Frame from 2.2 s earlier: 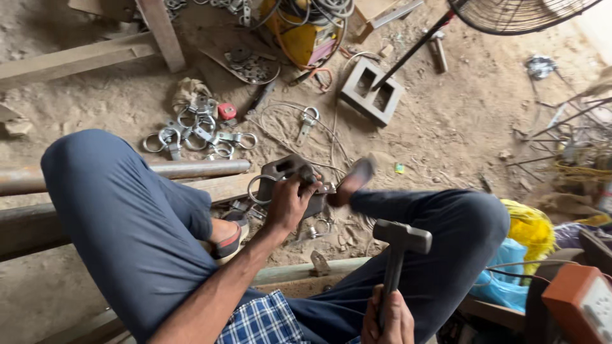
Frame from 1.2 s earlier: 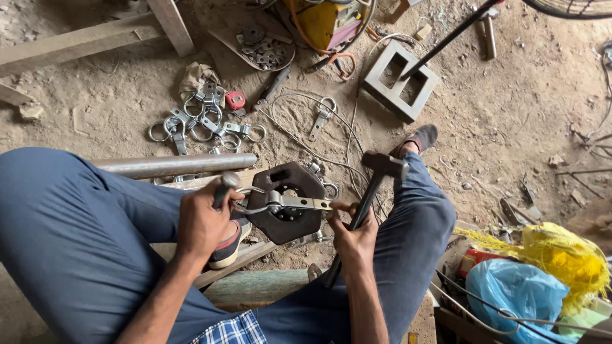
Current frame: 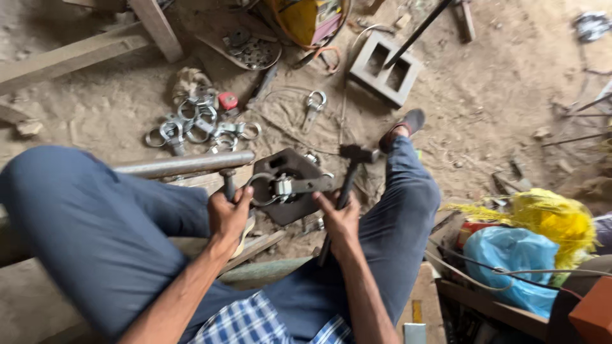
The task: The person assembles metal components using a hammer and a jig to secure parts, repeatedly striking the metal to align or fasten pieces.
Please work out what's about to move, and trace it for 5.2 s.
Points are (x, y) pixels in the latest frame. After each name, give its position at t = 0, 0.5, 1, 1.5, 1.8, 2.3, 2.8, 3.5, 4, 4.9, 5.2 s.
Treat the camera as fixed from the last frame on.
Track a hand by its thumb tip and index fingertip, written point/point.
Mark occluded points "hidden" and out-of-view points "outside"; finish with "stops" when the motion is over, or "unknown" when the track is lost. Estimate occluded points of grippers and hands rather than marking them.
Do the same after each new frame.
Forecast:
dark steel hammer: (348, 182) (353, 180) (357, 182) (357, 182) (370, 179) (345, 196) (421, 194) (358, 181) (370, 223) (378, 223) (377, 224)
steel punch: (229, 183) (233, 183) (238, 184) (179, 209) (187, 202) (202, 207) (204, 212) (205, 189) (213, 182) (286, 175) (300, 179)
metal ring with folded strap: (289, 187) (294, 185) (294, 187) (258, 203) (252, 192) (265, 194) (268, 195) (266, 189) (277, 186) (282, 181) (283, 181)
left hand: (251, 188)/(239, 204) (258, 188)/(244, 203) (252, 186)/(242, 203) (212, 211)/(200, 227) (216, 202)/(206, 215) (227, 209)/(218, 221) (234, 211)/(222, 223) (228, 193)/(224, 203) (233, 182)/(230, 185) (307, 181)/(302, 176) (315, 185)/(313, 175)
right hand: (316, 192)/(335, 198) (325, 189)/(341, 197) (324, 194)/(343, 199) (332, 191)/(342, 198) (365, 195)/(354, 208) (344, 214)/(334, 229) (365, 225)/(358, 227) (362, 209)/(345, 225) (373, 244)/(354, 254) (379, 240)/(357, 251) (377, 241)/(356, 252)

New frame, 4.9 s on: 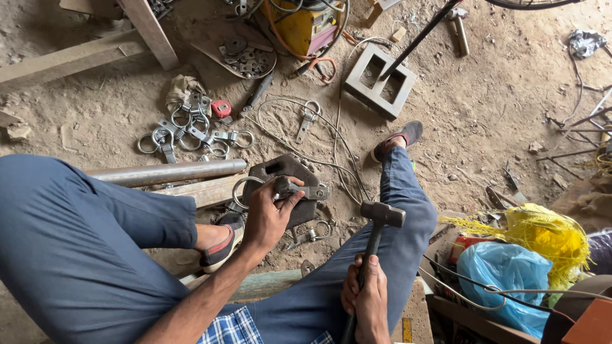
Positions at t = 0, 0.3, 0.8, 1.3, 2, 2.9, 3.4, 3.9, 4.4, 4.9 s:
dark steel hammer: (375, 237) (374, 238) (368, 224) (382, 199) (362, 240) (370, 241) (362, 204) (385, 228) (390, 257) (388, 261)
steel punch: (283, 186) (297, 190) (309, 192) (320, 191) (293, 181) (310, 182) (320, 186) (307, 176) (277, 181) (289, 191)
metal ring with folded strap: (279, 192) (280, 192) (275, 195) (271, 194) (263, 189) (268, 194) (272, 194) (270, 189) (268, 192) (264, 189)
left hand: (304, 193)/(300, 187) (312, 197)/(310, 187) (315, 200)/(316, 192) (318, 199)/(318, 185) (301, 187)/(306, 182) (312, 191)/(311, 184) (319, 191)/(318, 181) (312, 184)/(308, 178) (293, 189)/(295, 184) (300, 201)/(301, 190)
right hand: (376, 255)/(354, 265) (374, 255)/(353, 266) (360, 255)/(349, 266) (364, 240)/(363, 245) (356, 273)/(340, 280) (362, 269)/(345, 274) (351, 239)/(353, 244) (380, 261)/(364, 263) (383, 285)/(363, 286) (392, 298)/(359, 293)

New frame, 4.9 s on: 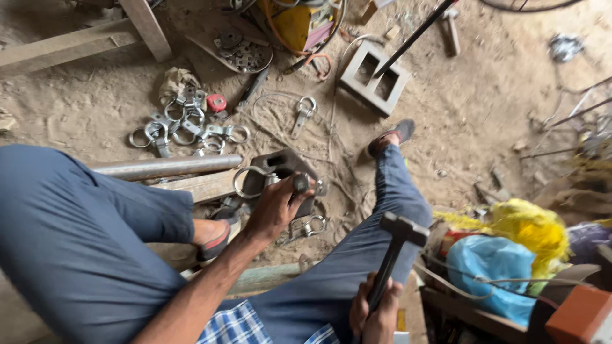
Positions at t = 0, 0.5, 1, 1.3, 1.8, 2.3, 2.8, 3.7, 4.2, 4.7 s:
dark steel hammer: (395, 251) (402, 233) (353, 200) (335, 192) (341, 194) (346, 199) (372, 253) (414, 241) (376, 233) (363, 234)
steel punch: (299, 183) (315, 181) (314, 181) (307, 183) (314, 180) (317, 179) (286, 168) hidden hidden hidden
left hand: (311, 193)/(312, 183) (316, 194)/(314, 176) (317, 193)/(313, 178) (319, 192)/(310, 179) (318, 193)/(311, 176) (316, 197)/(313, 182) (303, 180)/(303, 175) (333, 314)/(329, 316) (332, 306)/(333, 307) (349, 314)/(338, 317)
right hand: (400, 286)/(367, 283) (401, 253)/(369, 245) (351, 228)/(351, 233) (340, 224)/(350, 226) (345, 224)/(349, 222) (341, 238)/(348, 234) (373, 278)/(354, 280) (416, 271)/(409, 263) (381, 269)/(376, 261) (376, 251)/(363, 267)

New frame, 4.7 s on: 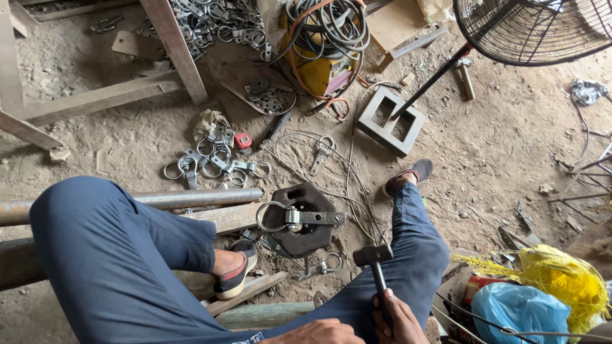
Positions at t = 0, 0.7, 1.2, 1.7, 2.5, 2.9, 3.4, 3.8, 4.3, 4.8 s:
dark steel hammer: (376, 269) (375, 268) (366, 241) (357, 207) (317, 214) (352, 197) (340, 201) (350, 201) (352, 210) (381, 209)
metal ring with folded strap: (297, 217) (295, 216) (279, 233) (279, 233) (274, 234) (278, 228) (275, 226) (285, 225) (281, 222) (293, 231)
left hand: outside (244, 231)/(264, 214) (247, 240)/(253, 241) (243, 244)/(249, 247) (243, 241)/(248, 245) (240, 220)/(251, 230) (234, 226)/(246, 234) (247, 224)/(256, 232) (249, 222)/(256, 228) (248, 262)/(266, 247)
right hand: (389, 289)/(375, 305) (387, 286)/(373, 302) (371, 266)/(368, 284) (346, 239)/(343, 237) (327, 241)/(330, 249) (328, 224)/(340, 205) (323, 225)/(331, 210) (328, 227)/(333, 210) (335, 227)/(337, 221) (382, 226)/(371, 239)

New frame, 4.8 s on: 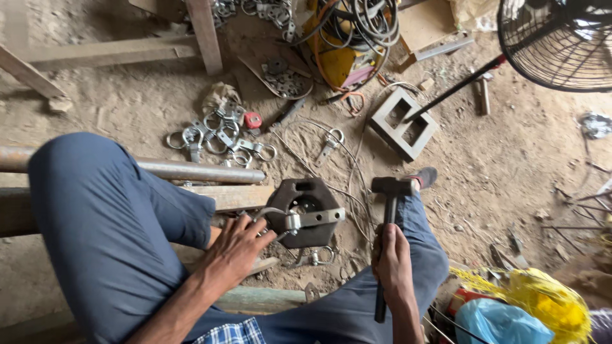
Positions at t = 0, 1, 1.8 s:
dark steel hammer: (391, 212) (350, 197) (379, 190)
metal ring with folded strap: (296, 221) (281, 215) (285, 214)
left hand: (249, 246)/(269, 233) (255, 237)/(257, 229) (259, 236)/(259, 229)
right hand: (390, 228)/(377, 240) (358, 230)/(359, 237) (384, 231)/(383, 235)

